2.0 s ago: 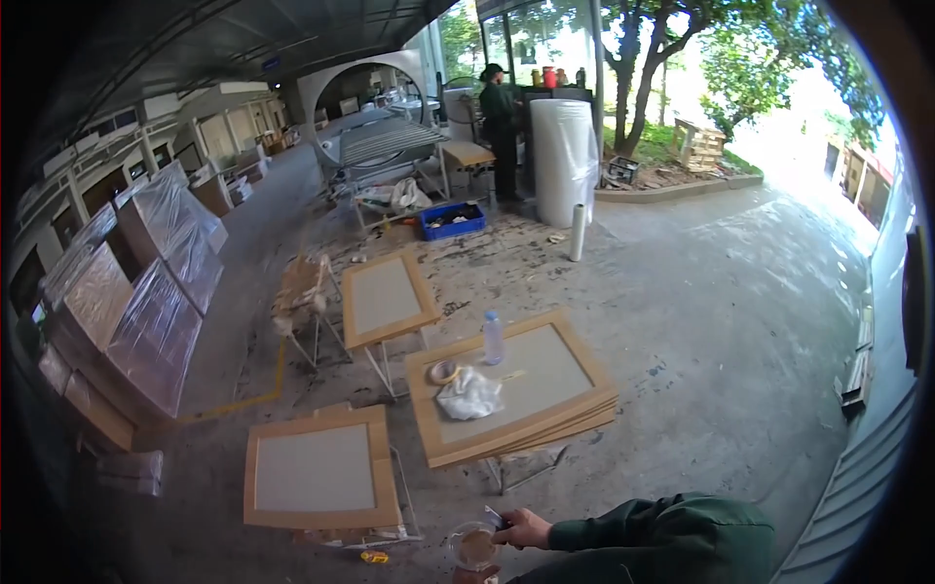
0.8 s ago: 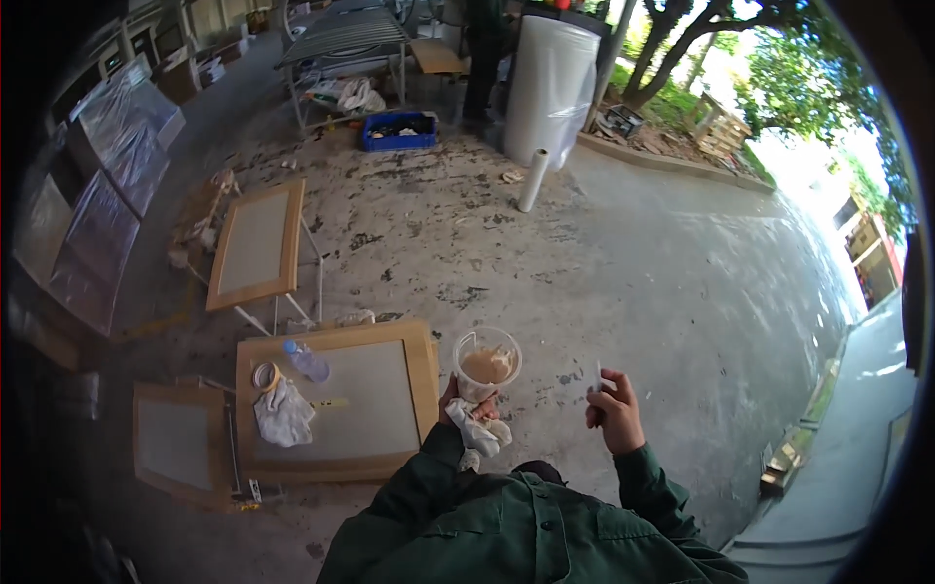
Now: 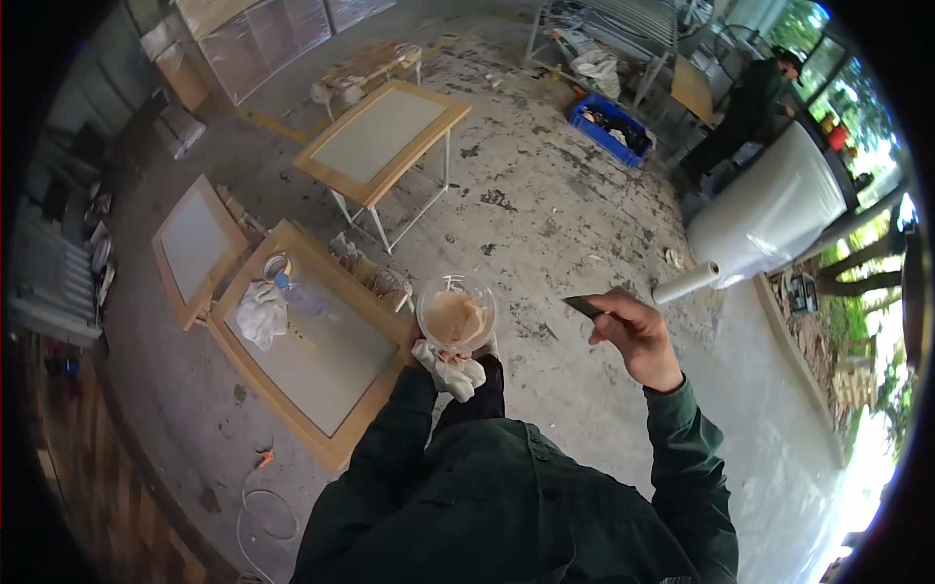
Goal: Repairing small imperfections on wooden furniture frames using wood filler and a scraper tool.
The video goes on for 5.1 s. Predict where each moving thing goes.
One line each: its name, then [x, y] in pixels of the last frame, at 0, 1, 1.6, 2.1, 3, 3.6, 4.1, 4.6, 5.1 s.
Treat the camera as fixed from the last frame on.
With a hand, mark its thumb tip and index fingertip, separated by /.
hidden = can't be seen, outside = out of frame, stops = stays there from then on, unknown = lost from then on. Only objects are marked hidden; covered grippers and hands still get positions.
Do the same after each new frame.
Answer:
clear plastic cup of wood filler: [456, 314] [480, 56] [356, 65] [330, 65] [322, 69] [323, 74] [315, 79] [320, 101] [310, 79]
small black scraper blade: [583, 305] [492, 59] [364, 76] [349, 78] [324, 84] [324, 86] [328, 79] [320, 74] [306, 89]
white wiping rag: [451, 371] [474, 143] [383, 139] [367, 136] [358, 136] [363, 138] [349, 148] [369, 163] [358, 151]
left hand: [420, 313]/[457, 310] [424, 131]/[440, 114] [333, 139]/[342, 128] [319, 139]/[331, 126] [307, 137]/[318, 128] [310, 141]/[318, 126] [304, 156]/[316, 135] [321, 173]/[338, 153] [319, 152]/[335, 139]
right hand: [599, 320]/[588, 303] [506, 58]/[501, 54] [377, 75]/[363, 74] [351, 75]/[349, 72] [339, 80]/[336, 79] [336, 78]/[327, 78] [336, 70]/[333, 73] [338, 69]/[328, 70] [317, 94]/[313, 96]

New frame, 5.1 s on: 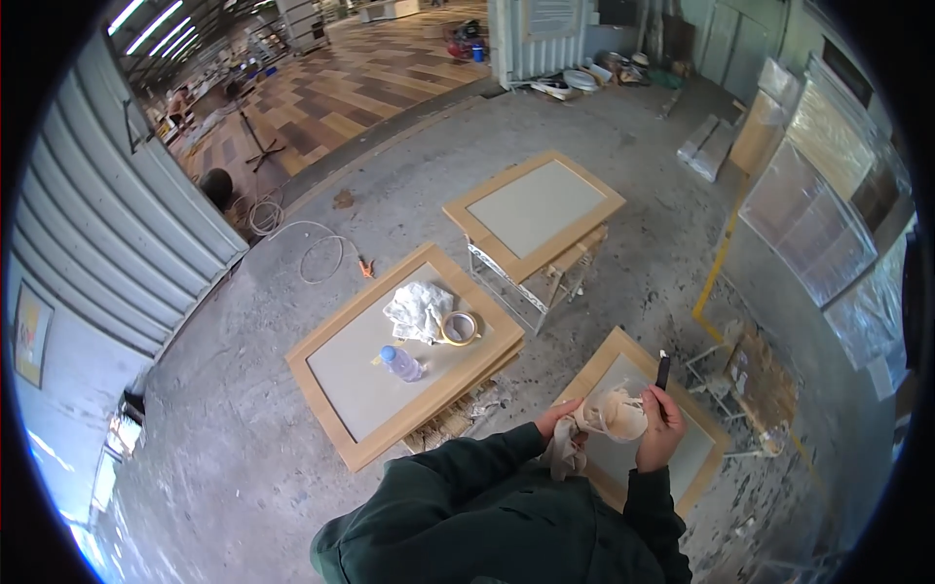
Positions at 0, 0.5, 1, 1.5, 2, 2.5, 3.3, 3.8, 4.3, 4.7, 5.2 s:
clear plastic cup of wood filler: [614, 415] [604, 425] [547, 361] [457, 275] [479, 287] [471, 289] [602, 379] hidden hidden hidden hidden
small black scraper blade: [663, 374] [646, 380] [672, 396] [686, 485] [680, 512] [691, 547] [689, 558] [669, 552] [667, 545] stops
white wiping rag: [565, 448] [561, 444] [520, 408] [457, 317] [467, 328] [449, 324] [616, 500] [612, 501] [610, 511] [607, 512] outside
left hand: [577, 396]/[594, 417] [593, 419]/[586, 416] [522, 379]/[521, 379] [441, 287]/[439, 284] [454, 291]/[464, 295] [440, 285]/[454, 295] [622, 495]/[623, 491] [646, 487]/[646, 479] [647, 495]/[645, 487] [645, 493]/[641, 487] [588, 578]/[579, 582]
right hand: [649, 396]/[651, 388] [634, 401]/[635, 394] [664, 414]/[662, 406] [684, 494]/[681, 490] [676, 520]/[672, 516] [684, 557]/[691, 553] [688, 565]/[689, 557] [668, 558]/[666, 554] [665, 549]/[664, 544] stops

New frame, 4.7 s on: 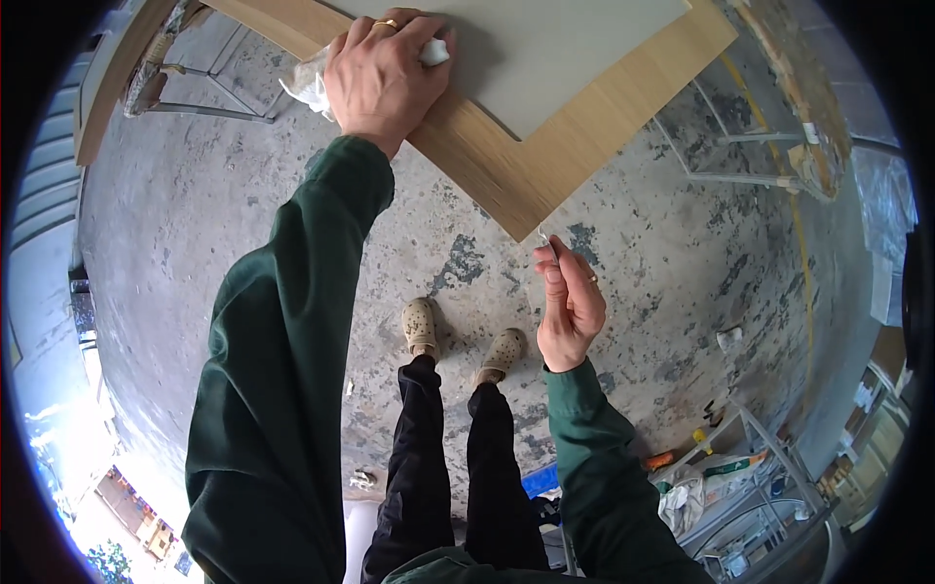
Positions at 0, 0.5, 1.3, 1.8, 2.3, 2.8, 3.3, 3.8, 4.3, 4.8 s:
small black scraper blade: [551, 248] [554, 261] [543, 240] [537, 240] [523, 252] [531, 248] [545, 258] [535, 244] [550, 246] [531, 252]
white wiping rag: [310, 83] [378, 339] hidden hidden hidden hidden hidden hidden hidden hidden
left hand: [452, 41]/[437, 26] [395, 325]/[382, 332] [431, 456]/[415, 452] [429, 453]/[414, 451] [428, 451]/[412, 449] stops
right hand: [548, 268]/[548, 243] [555, 285]/[557, 261] [542, 262]/[547, 237] [531, 261]/[539, 240] [522, 271]/[528, 252] [537, 269]/[543, 246] [555, 279]/[556, 256] [555, 271]/[549, 243] [572, 273]/[564, 245] [573, 280]/[546, 252]

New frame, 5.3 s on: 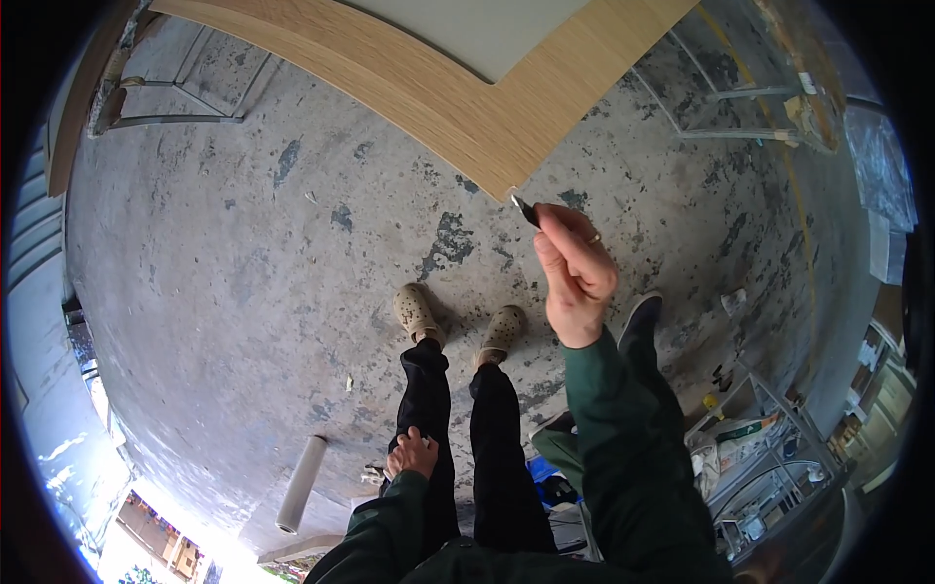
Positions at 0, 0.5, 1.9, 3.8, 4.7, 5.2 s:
small black scraper blade: [527, 213] [510, 213] [514, 242] [525, 208] [549, 217] [506, 210]
right hand: [538, 237]/[538, 209] [499, 238]/[509, 214] [574, 267]/[532, 232] [582, 258]/[544, 211] [549, 240]/[543, 217] [500, 228]/[508, 211]

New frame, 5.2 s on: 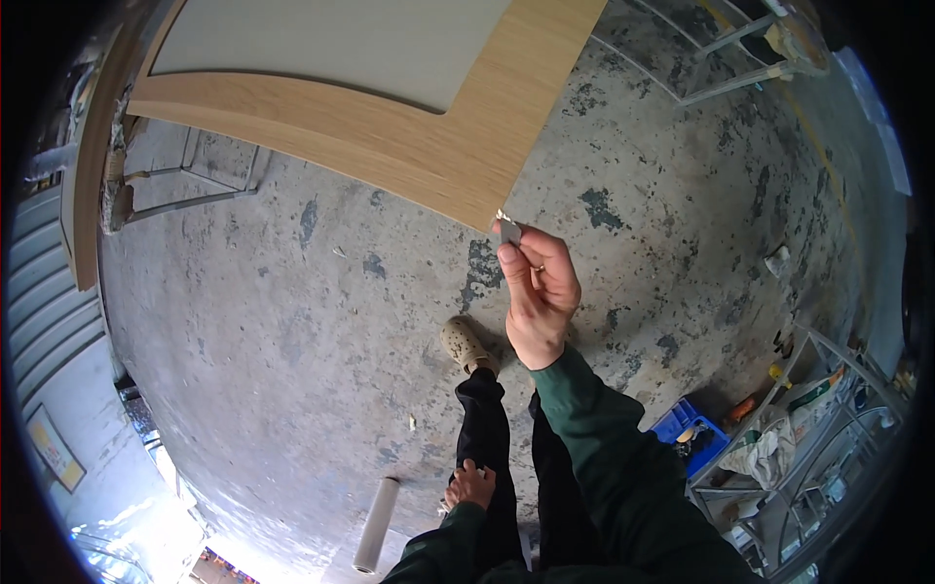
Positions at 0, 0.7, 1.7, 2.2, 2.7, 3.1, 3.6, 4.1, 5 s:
small black scraper blade: [508, 232] [532, 244] [507, 235] [514, 258] [562, 263] [535, 245] [516, 238] [519, 232] [521, 223]
right hand: [507, 251]/[510, 233] [529, 264]/[521, 238] [519, 256]/[513, 227] [541, 265]/[534, 229] [575, 280]/[552, 232] [557, 271]/[532, 219] [569, 255]/[516, 227] [572, 249]/[527, 223] [551, 245]/[525, 211]

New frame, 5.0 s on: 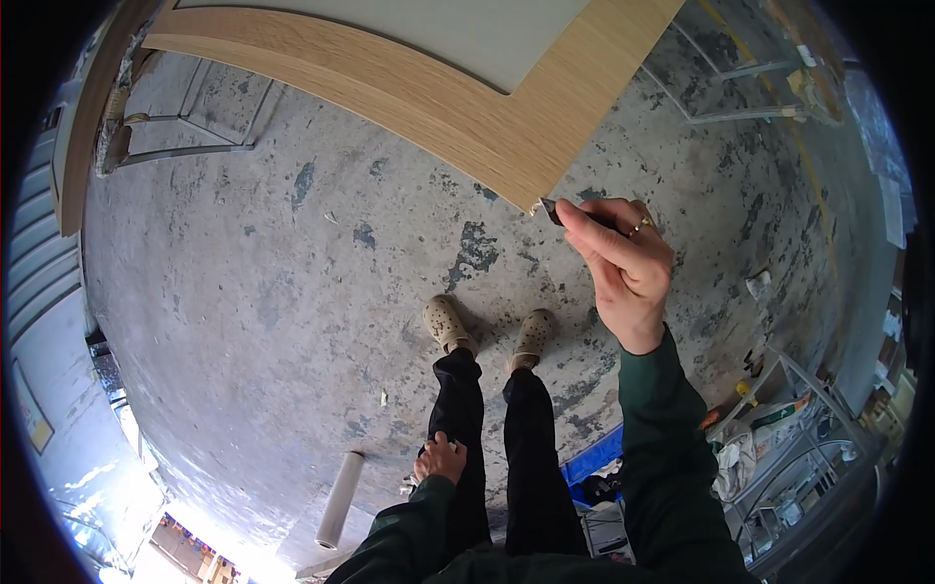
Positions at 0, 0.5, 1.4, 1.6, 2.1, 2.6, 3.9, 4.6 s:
small black scraper blade: [554, 212] [551, 211] [551, 202] [549, 213] [564, 214] [538, 218] [539, 226] [542, 237]
right hand: [575, 236]/[563, 201] [565, 234]/[558, 205] [594, 228]/[567, 194] [601, 240]/[559, 207] [600, 237]/[581, 207] [544, 239]/[542, 216] [598, 246]/[555, 219] [600, 249]/[558, 229]

